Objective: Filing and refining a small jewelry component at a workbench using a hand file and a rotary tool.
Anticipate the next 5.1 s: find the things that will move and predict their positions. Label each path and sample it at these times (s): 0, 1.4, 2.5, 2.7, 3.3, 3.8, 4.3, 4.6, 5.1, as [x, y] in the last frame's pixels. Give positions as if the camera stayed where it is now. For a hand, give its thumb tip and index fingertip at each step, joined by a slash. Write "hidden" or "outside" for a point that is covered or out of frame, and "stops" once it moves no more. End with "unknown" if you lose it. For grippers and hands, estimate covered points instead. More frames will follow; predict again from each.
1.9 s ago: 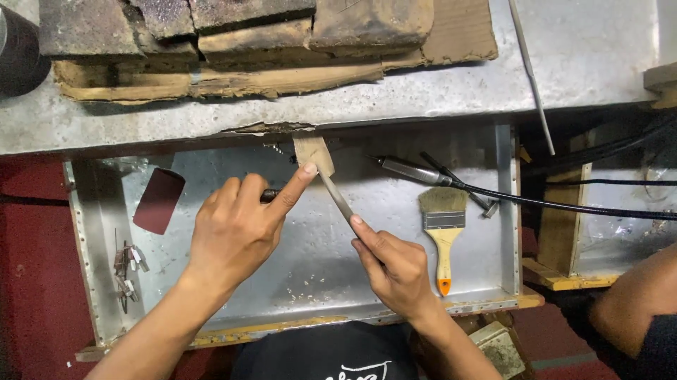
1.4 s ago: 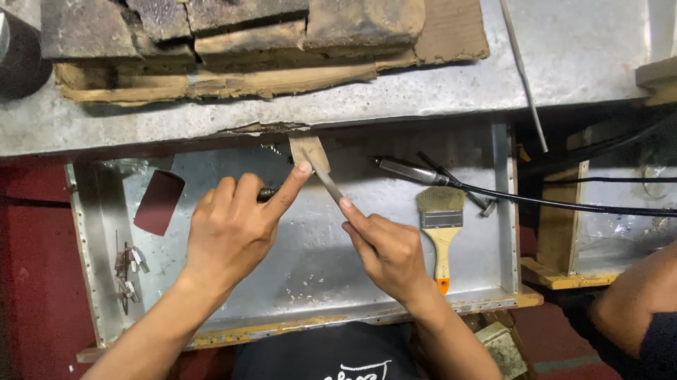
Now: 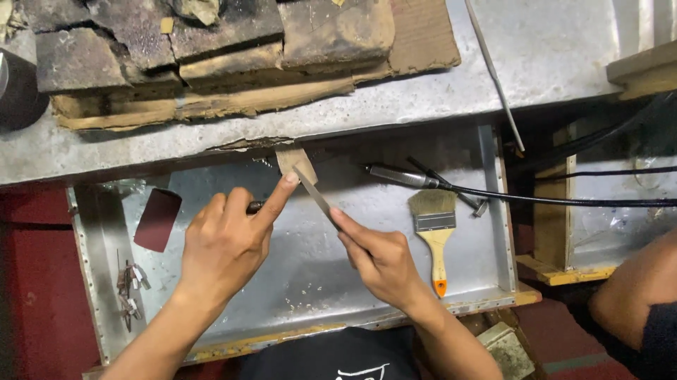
flat metal hand file: [326, 209] [316, 196] [331, 209] [321, 200] [334, 201] [328, 211] [321, 199] [318, 198] [329, 206]
right hand: [344, 238]/[336, 212] [332, 225]/[325, 195] [344, 231]/[338, 206] [334, 226]/[328, 198] [346, 228]/[345, 204] [339, 240]/[338, 217] [336, 224]/[328, 195] [333, 225]/[325, 194] [345, 234]/[339, 206]

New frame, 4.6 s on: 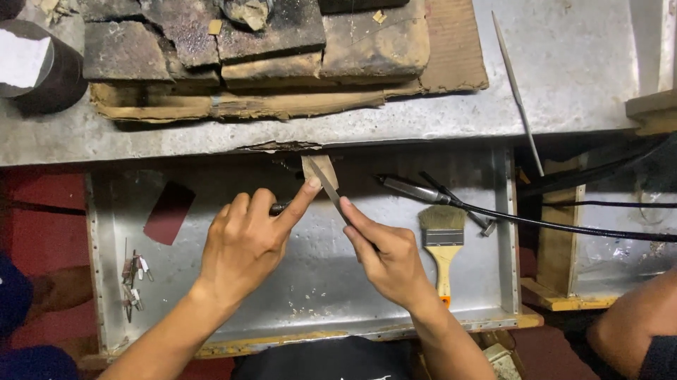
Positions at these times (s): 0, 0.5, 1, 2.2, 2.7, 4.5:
flat metal hand file: [338, 205] [347, 214] [346, 214] [348, 215] [341, 215] [421, 291]
red-handled pliers: [276, 209] [276, 211] [276, 210] [278, 211] [280, 210] [287, 262]
left hand: [263, 208]/[313, 183] [261, 210]/[314, 182] [261, 212]/[313, 179] [260, 209]/[314, 185] [262, 216]/[315, 183] [302, 272]/[297, 217]
right hand: [349, 232]/[344, 201] [360, 243]/[357, 214] [357, 241]/[356, 212] [357, 239]/[351, 211] [349, 241]/[345, 211] outside

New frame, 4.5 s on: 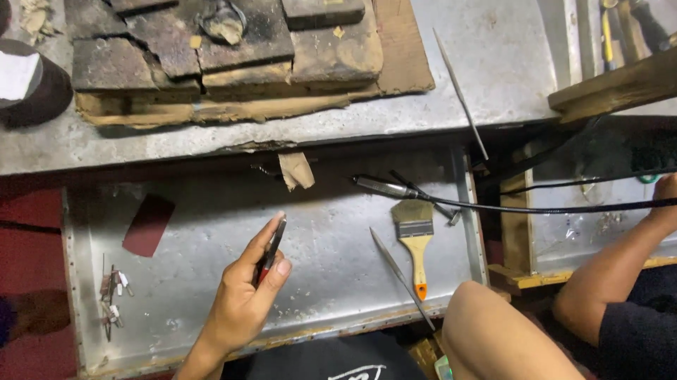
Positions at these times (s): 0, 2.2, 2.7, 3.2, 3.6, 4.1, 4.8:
red-handled pliers: [269, 256] [266, 260] [265, 258] [271, 257] [287, 276] [298, 299] [283, 287]
tiny metal jewelry component: [285, 216] [284, 220] [283, 219] [289, 218] [307, 240] [332, 271] [320, 269]
left hand: [284, 264]/[277, 215] [284, 268]/[276, 219] [283, 267]/[277, 219] [288, 265]/[281, 219] [295, 287]/[304, 240] [294, 315]/[329, 270] [300, 282]/[302, 269]

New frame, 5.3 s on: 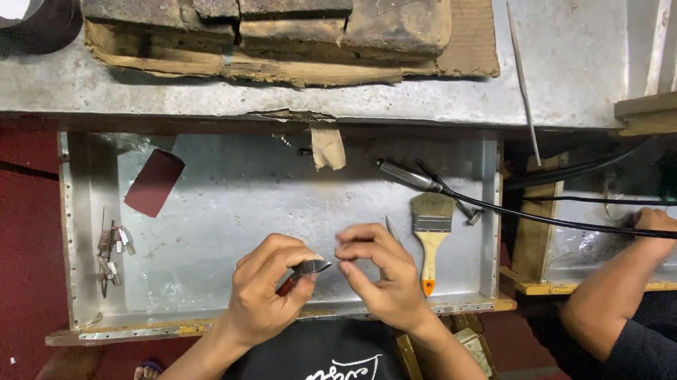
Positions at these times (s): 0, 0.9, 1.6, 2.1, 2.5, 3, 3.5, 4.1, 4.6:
flat metal hand file: [391, 228] [391, 228] [407, 237] [392, 218] [385, 212] [384, 203] [384, 212] [388, 224] [389, 235]
red-handled pliers: [298, 273] [307, 266] [294, 247] [307, 262] [312, 244] [313, 240] [312, 243] [308, 253] [313, 249]
tiny metal jewelry component: [332, 262] [341, 253] [321, 240] [331, 240] [339, 240] [341, 235] [336, 239] [338, 247] [337, 248]
left hand: [314, 270]/[315, 257] [322, 265]/[322, 257] [314, 244]/[312, 238] [327, 257]/[325, 248] [332, 240]/[328, 232] [334, 236]/[330, 227] [330, 239]/[326, 239] [329, 248]/[331, 236] [331, 248]/[330, 252]
right hand: [341, 263]/[339, 255] [340, 265]/[342, 257] [400, 251]/[394, 237] [358, 239]/[351, 233] [344, 243]/[340, 238] [344, 235]/[338, 230] [342, 242]/[342, 238] [346, 249]/[344, 246] [343, 252]/[341, 245]

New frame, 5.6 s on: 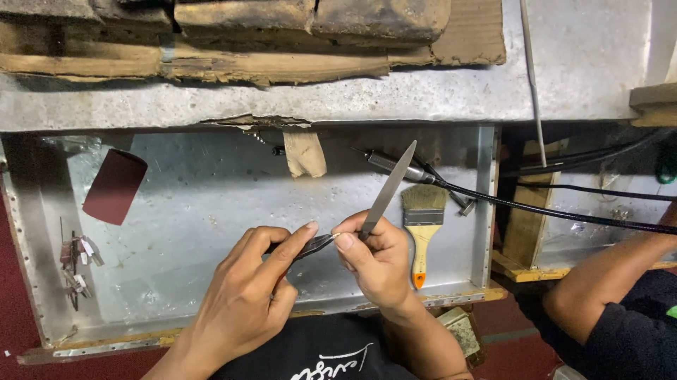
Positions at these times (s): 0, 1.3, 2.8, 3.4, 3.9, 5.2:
flat metal hand file: [382, 203] [338, 217] [333, 207] [344, 214] [330, 198] [344, 205]
red-handled pliers: [299, 251] [284, 217] [256, 192] [256, 191] [252, 189] [264, 190]
tiny metal jewelry component: [335, 235] [313, 175] [311, 170] [315, 172] hidden [302, 162]
left hand: [274, 273]/[311, 227] [291, 225]/[303, 174] [246, 198]/[302, 171] [237, 194]/[305, 168] [254, 205]/[300, 167] [269, 202]/[298, 155]
right hand: [341, 236]/[337, 234] [340, 255]/[347, 225] [345, 239]/[340, 203] [360, 248]/[353, 217] [338, 230]/[336, 196] [358, 236]/[354, 207]

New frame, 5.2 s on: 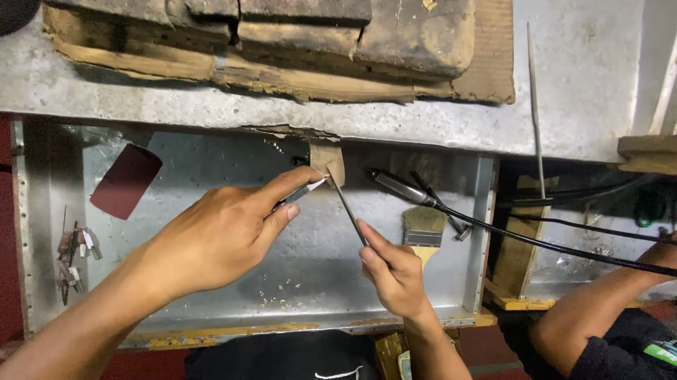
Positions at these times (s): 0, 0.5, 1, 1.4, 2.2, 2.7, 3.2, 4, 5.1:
flat metal hand file: [354, 222] [352, 219] [340, 222] [337, 224] [338, 226] [338, 227] [383, 204] [392, 232] [357, 226]
red-handled pliers: [288, 199] [289, 200] [300, 213] [303, 212] [306, 213] [306, 214] [302, 246] [311, 285] [289, 203]
tiny metal jewelry component: [326, 177] [325, 178] [330, 186] [328, 185] [328, 187] [329, 186] [338, 219] [357, 264] [335, 188]
left hand: [293, 211]/[322, 170] [294, 216]/[319, 173] [302, 227]/[323, 181] [303, 227]/[322, 181] [306, 229]/[320, 181] [307, 230]/[323, 181] [306, 265]/[332, 218] [291, 308]/[345, 259] [268, 199]/[329, 177]
right hand: [365, 253]/[363, 224] [364, 253]/[360, 224] [340, 256]/[348, 225] [331, 264]/[343, 234] [333, 265]/[346, 233] [334, 268]/[345, 237] [357, 245]/[370, 211] [356, 270]/[359, 259] [367, 255]/[370, 239]

